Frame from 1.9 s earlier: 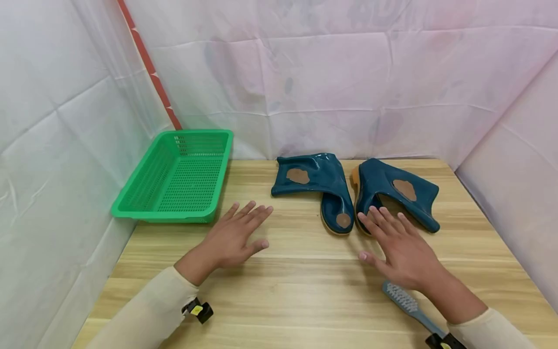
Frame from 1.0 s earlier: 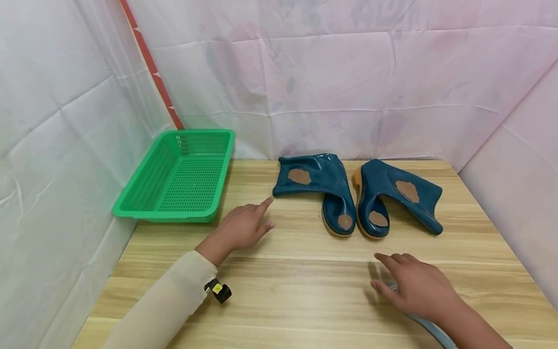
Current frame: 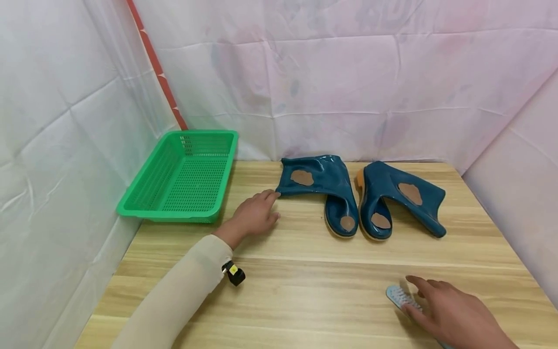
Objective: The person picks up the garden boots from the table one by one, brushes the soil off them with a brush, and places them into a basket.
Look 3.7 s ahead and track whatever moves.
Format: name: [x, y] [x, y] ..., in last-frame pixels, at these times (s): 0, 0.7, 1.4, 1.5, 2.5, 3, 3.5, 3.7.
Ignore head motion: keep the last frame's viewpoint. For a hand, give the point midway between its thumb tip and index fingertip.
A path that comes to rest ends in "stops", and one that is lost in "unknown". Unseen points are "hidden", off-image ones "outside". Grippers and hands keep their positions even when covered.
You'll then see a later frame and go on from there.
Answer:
light blue scrub brush: [412, 308] [412, 308] [414, 305] [413, 305] [409, 303] [409, 301] [408, 297] [410, 293]
left hand: [284, 205] [290, 206] [294, 207] [294, 207] [293, 196] [289, 189] [285, 181] [287, 172]

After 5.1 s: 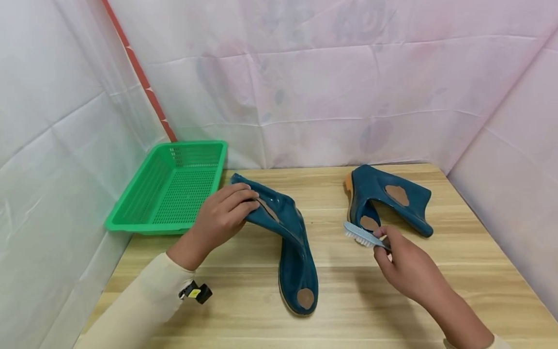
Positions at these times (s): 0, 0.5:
light blue scrub brush: [373, 239] [337, 211]
right hand: [384, 241] [348, 216]

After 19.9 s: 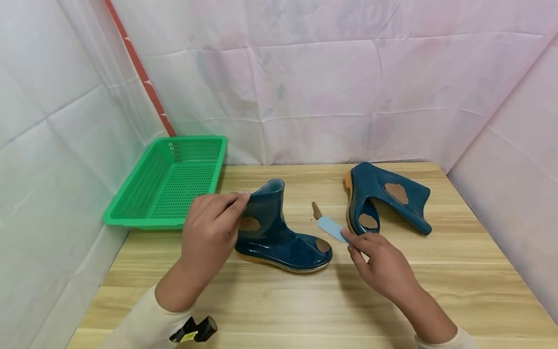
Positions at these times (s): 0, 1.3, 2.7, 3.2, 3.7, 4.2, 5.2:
light blue scrub brush: [342, 234] [340, 247] [345, 247] [335, 247] [344, 249] [336, 246] [343, 241]
right hand: [353, 243] [352, 256] [357, 256] [347, 256] [356, 257] [348, 254] [353, 251]

